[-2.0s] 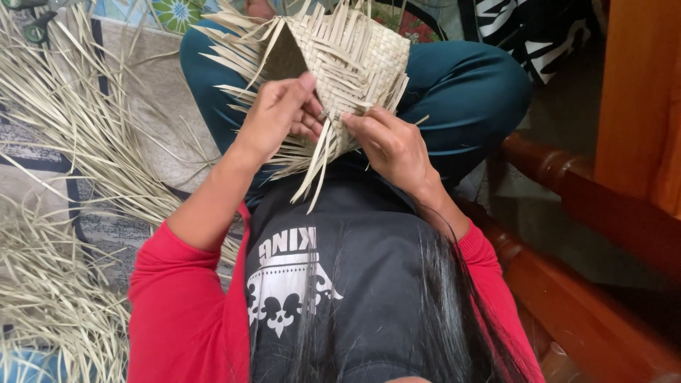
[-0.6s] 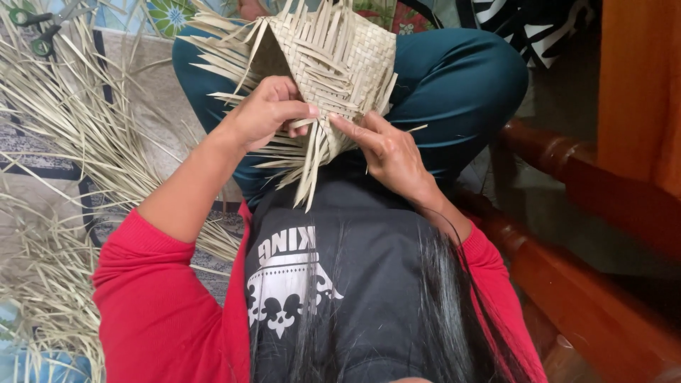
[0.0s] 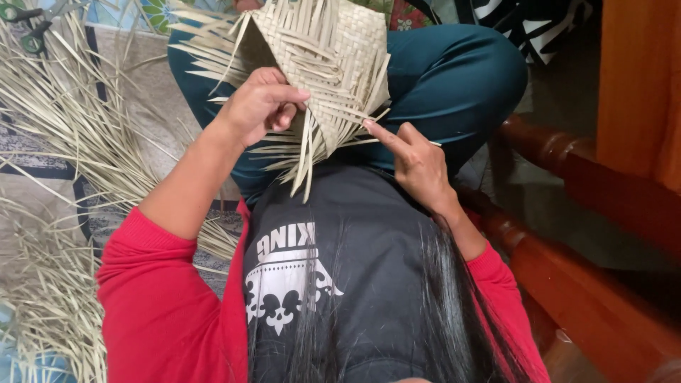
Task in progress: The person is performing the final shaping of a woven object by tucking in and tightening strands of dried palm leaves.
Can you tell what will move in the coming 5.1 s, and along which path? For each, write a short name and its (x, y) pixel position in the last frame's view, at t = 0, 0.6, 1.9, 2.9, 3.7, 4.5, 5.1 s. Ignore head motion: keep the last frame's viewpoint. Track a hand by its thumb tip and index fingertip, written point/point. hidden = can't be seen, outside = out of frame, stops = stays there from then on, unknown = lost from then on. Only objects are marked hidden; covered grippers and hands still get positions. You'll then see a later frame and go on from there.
woven palm leaf basket: (319, 64) (323, 59) (321, 67) (326, 67) (327, 68) (325, 64) (343, 77)
left hand: (302, 94)/(298, 103) (313, 103)/(298, 96) (305, 104)/(305, 97) (307, 99)/(300, 101) (311, 101)/(302, 104) (312, 105)/(318, 109) (297, 74)/(307, 79)
right hand: (400, 148)/(368, 123) (358, 131)/(338, 108) (350, 127)/(327, 106) (353, 132)/(329, 110) (353, 127)/(331, 108) (346, 128)/(330, 116) (364, 127)/(346, 104)

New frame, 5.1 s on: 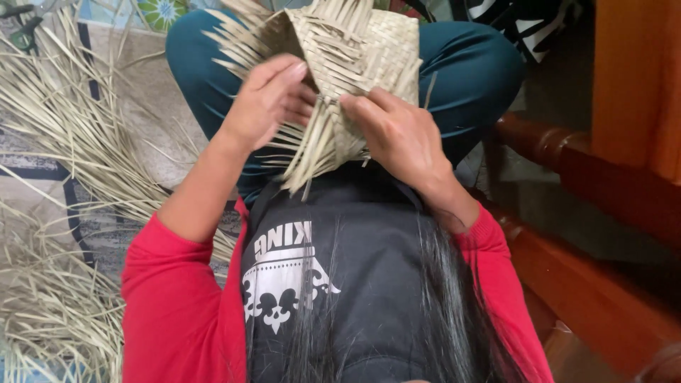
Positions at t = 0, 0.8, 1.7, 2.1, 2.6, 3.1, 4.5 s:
woven palm leaf basket: (343, 72) (331, 77) (332, 76) (331, 76) (330, 78) (332, 74) (329, 69)
left hand: (298, 70)/(307, 75) (299, 110)/(301, 106) (309, 93)/(309, 101) (318, 90)/(318, 102) (311, 113)/(313, 98) (313, 99)/(313, 102) (309, 102)/(307, 94)
right hand: (364, 123)/(346, 99) (341, 110)/(332, 107) (342, 108)/(333, 107) (345, 120)/(331, 102) (361, 127)/(334, 108) (367, 130)/(332, 105) (366, 133)/(331, 105)

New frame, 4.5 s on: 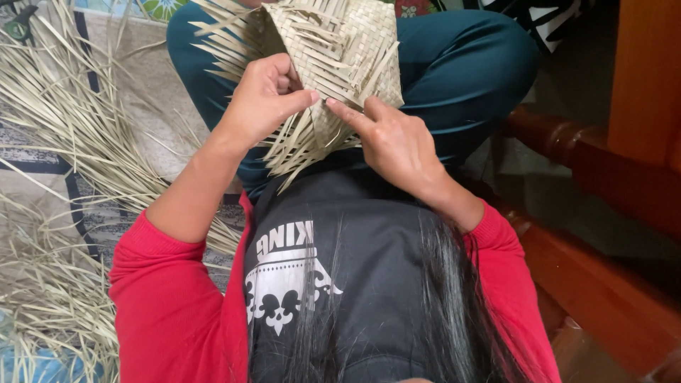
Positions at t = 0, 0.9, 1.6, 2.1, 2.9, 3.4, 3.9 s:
left hand: (310, 99)/(308, 90) (313, 99)/(313, 89) (315, 117)/(319, 91) (310, 83)/(299, 99) (307, 128)/(312, 126) (312, 98)/(314, 96) (312, 96)/(316, 92)
right hand: (369, 130)/(333, 101) (351, 120)/(331, 100) (347, 117)/(329, 98) (341, 109)/(335, 101) (349, 101)/(343, 100) stops

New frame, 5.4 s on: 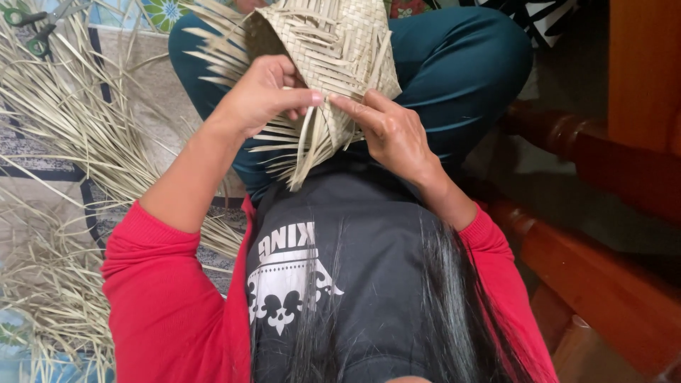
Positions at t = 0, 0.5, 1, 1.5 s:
left hand: (315, 100)/(317, 88) (289, 71)/(291, 65) (308, 81)/(312, 64) (312, 92)/(305, 77)
right hand: (363, 120)/(333, 97) (392, 129)/(356, 105) (363, 120)/(331, 93) (361, 122)/(325, 93)

